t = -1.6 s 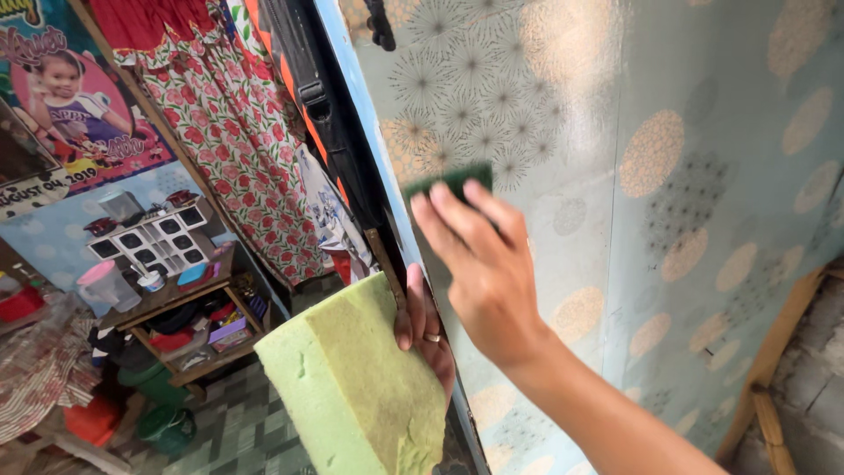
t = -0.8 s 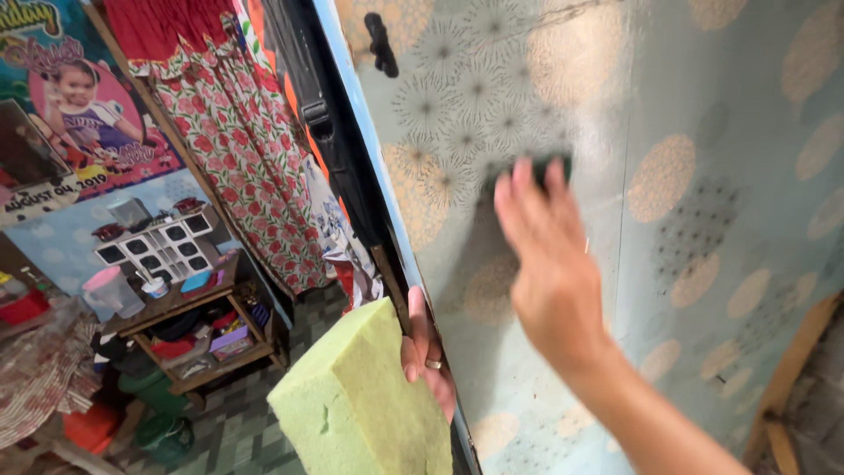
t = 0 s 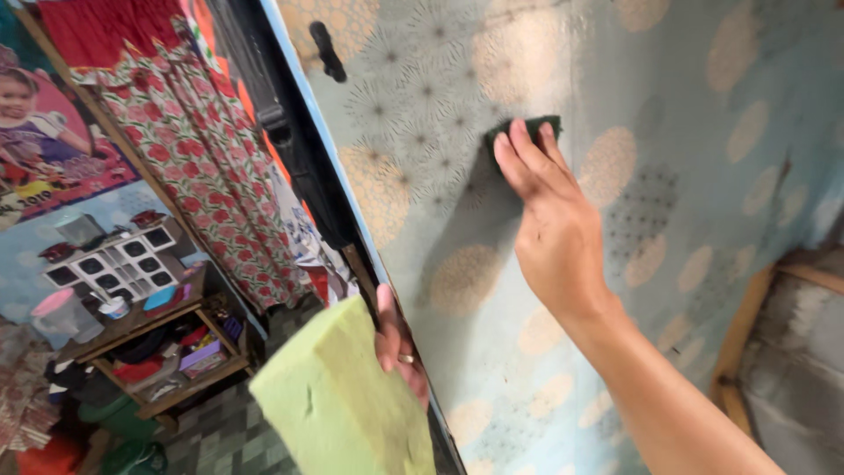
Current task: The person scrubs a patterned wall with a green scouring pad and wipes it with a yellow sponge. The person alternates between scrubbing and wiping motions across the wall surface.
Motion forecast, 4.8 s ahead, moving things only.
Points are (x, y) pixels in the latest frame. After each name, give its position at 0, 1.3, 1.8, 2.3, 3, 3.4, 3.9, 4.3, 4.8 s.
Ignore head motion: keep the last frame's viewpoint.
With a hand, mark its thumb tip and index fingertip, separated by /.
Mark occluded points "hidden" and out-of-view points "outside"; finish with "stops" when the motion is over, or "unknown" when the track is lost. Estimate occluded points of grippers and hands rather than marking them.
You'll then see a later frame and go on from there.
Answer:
dark green scouring pad: (524, 140) (570, 327) (603, 233) (652, 94) (574, 126) (557, 118) (548, 170) (556, 141) (454, 208)
large yellow-green sponge: (343, 396) (583, 425) (595, 413) (535, 338) (511, 340) (528, 332) (525, 355) (494, 371) (474, 394)
left hand: (336, 346)/(384, 366) (537, 379)/(555, 378) (546, 371)/(562, 365) (498, 359)/(460, 322) (475, 362)/(459, 330) (492, 348)/(477, 314) (480, 368)/(472, 323) (445, 389)/(443, 343) (420, 395)/(439, 349)
right hand: (542, 200)/(502, 145) (616, 381)/(597, 373) (612, 386)/(584, 384) (645, 134)/(658, 81) (584, 163)/(558, 144) (571, 155)/(538, 140) (552, 206)/(524, 176) (557, 180)/(535, 150) (472, 261)/(438, 214)

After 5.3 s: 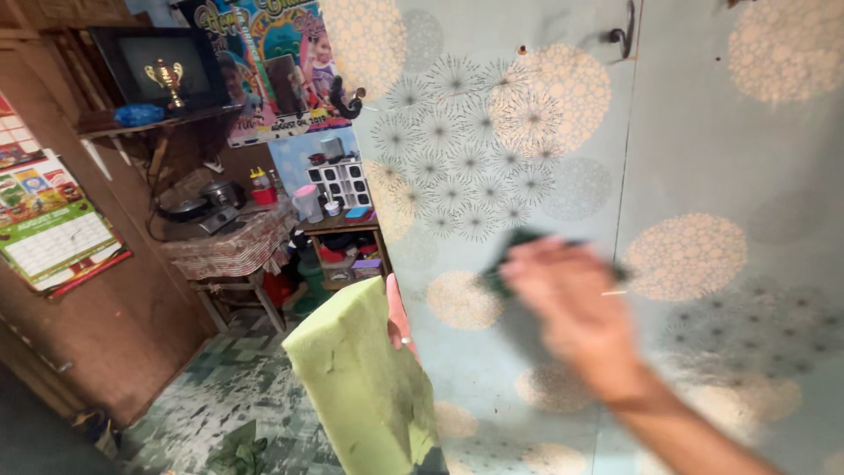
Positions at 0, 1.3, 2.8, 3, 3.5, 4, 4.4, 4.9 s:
dark green scouring pad: (547, 264) (498, 167) (422, 288) (418, 302) (462, 282) (418, 297) (376, 292) (374, 305)
large yellow-green sponge: (363, 380) (348, 375) (310, 377) (315, 379) (307, 377) (321, 371) (300, 370) (309, 375)
left hand: (378, 308)/(380, 297) (371, 317)/(376, 292) (322, 328)/(348, 314) (349, 331)/(357, 313) (326, 319)/(348, 316) (343, 326)/(358, 312) (317, 316)/(341, 323) (328, 317)/(349, 330)
right hand: (544, 282)/(514, 272) (504, 211)/(440, 167) (422, 331)/(370, 292) (420, 339)/(363, 299) (448, 311)/(421, 268) (408, 324)/(373, 292) (384, 300)/(359, 283) (386, 309)/(364, 298)

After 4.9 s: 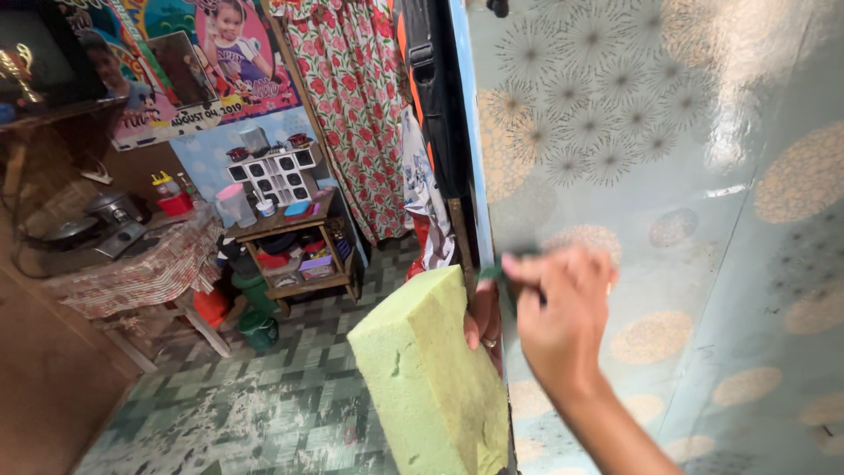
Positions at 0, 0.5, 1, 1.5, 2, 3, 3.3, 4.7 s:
dark green scouring pad: (517, 272) (517, 268) (518, 260) (539, 254) (609, 262) (673, 261) (697, 323) outside
large yellow-green sponge: (430, 377) (424, 376) (435, 376) (440, 369) (432, 373) (450, 379) (469, 375) (766, 51)
left hand: (430, 303)/(462, 313) (426, 302)/(459, 316) (423, 321)/(463, 335) (440, 303)/(492, 277) (441, 313)/(462, 278) (435, 327)/(467, 287) (407, 379)/(426, 331) (754, 126)/outside
right hand: (526, 275)/(510, 265) (531, 263)/(513, 256) (526, 253)/(514, 255) (552, 246)/(539, 243) (614, 245)/(618, 246) (654, 245)/(676, 233) (718, 291)/(704, 275) (797, 231)/outside

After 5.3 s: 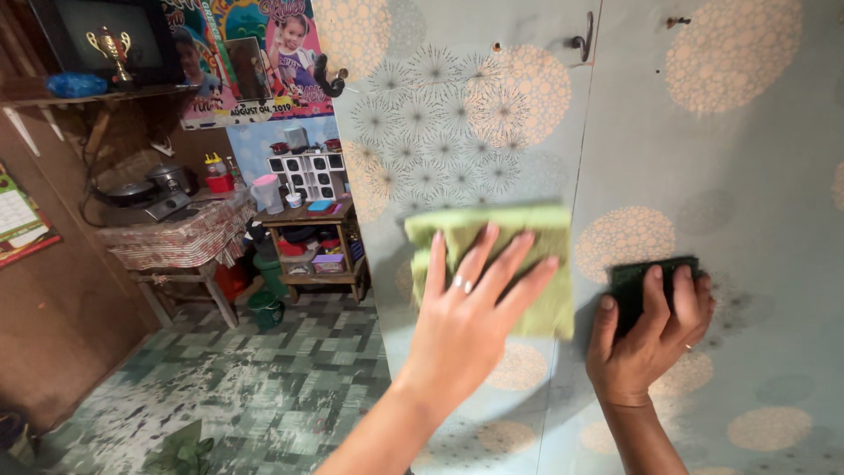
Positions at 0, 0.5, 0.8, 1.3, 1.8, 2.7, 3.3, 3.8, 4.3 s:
dark green scouring pad: (651, 290) (654, 294) (652, 294) (655, 298) (655, 295) (660, 292) (726, 363) (764, 395) (722, 420)
large yellow-green sponge: (492, 270) (523, 170) (522, 245) (406, 167) (395, 266) (397, 289) (409, 268) (545, 330) (485, 419)
left hand: (498, 303)/(550, 259) (517, 208)/(589, 143) (537, 277)/(588, 231) (407, 216)/(453, 149) (395, 307)/(442, 244) (398, 333)/(422, 269) (415, 317)/(381, 242) (563, 373)/(563, 308) (471, 455)/(478, 400)
right hand: (608, 300)/(653, 273) (611, 301)/(657, 272) (609, 303)/(655, 273) (609, 303)/(656, 277) (612, 303)/(656, 276) (615, 306)/(658, 273) (697, 369)/(758, 330) (736, 405)/(784, 365) (730, 430)/(725, 387)

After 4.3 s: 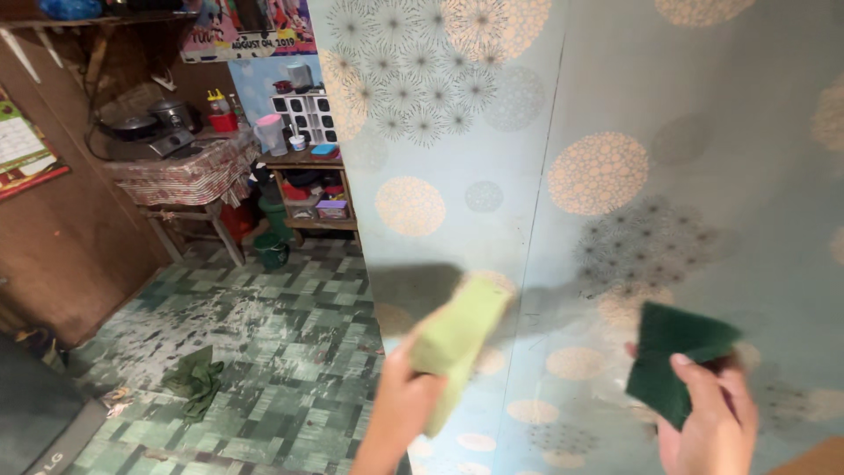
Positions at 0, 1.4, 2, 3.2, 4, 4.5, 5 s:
dark green scouring pad: (677, 356) (405, 227) (383, 287) (396, 295) (388, 269) (364, 251) (362, 241)
large yellow-green sponge: (458, 346) (336, 365) (331, 359) (327, 376) (313, 336) (317, 300) (321, 292)
left hand: (441, 375)/(453, 329) (314, 376)/(334, 354) (309, 369)/(327, 345) (304, 394)/(323, 361) (290, 349)/(313, 317) (294, 303)/(325, 276) (299, 292)/(326, 269)
right hand: (682, 365)/(685, 328) (393, 254)/(378, 216) (371, 296)/(359, 262) (384, 319)/(371, 281) (350, 287)/(365, 258) (349, 245)/(346, 247) (367, 232)/(355, 233)

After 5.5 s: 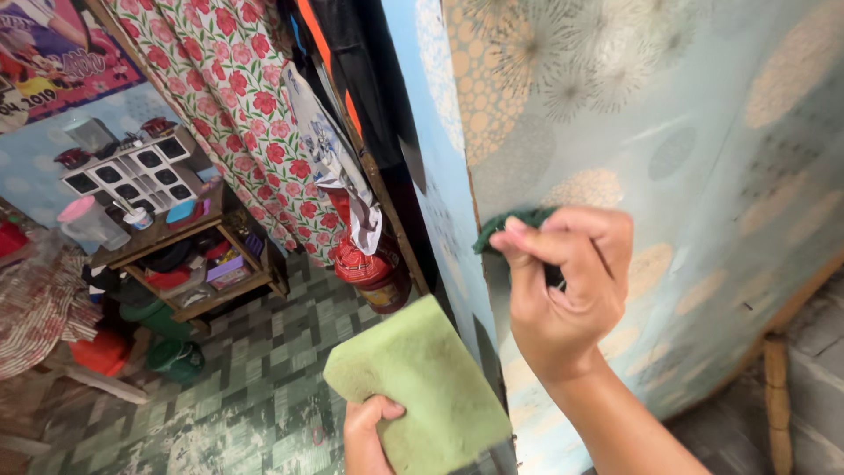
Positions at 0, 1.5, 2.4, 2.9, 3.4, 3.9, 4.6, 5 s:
dark green scouring pad: (521, 237) (546, 270) (606, 206) (602, 238) (621, 236) (610, 250) (634, 185) (658, 204)
large yellow-green sponge: (419, 388) (499, 426) (497, 420) (507, 418) (501, 420) (497, 425) (505, 421) (507, 422)
left hand: (399, 408)/(407, 336) (478, 425)/(477, 305) (502, 408)/(483, 305) (504, 414)/(482, 310) (504, 392)/(484, 308) (500, 391)/(479, 309) (498, 395)/(486, 311) (490, 381)/(483, 308)
right hand: (503, 234)/(515, 243) (525, 258)/(535, 272) (585, 201)/(603, 216) (592, 227)/(606, 248) (606, 218)/(618, 236) (593, 239)/(600, 256) (614, 172)/(630, 187) (652, 183)/(659, 197)

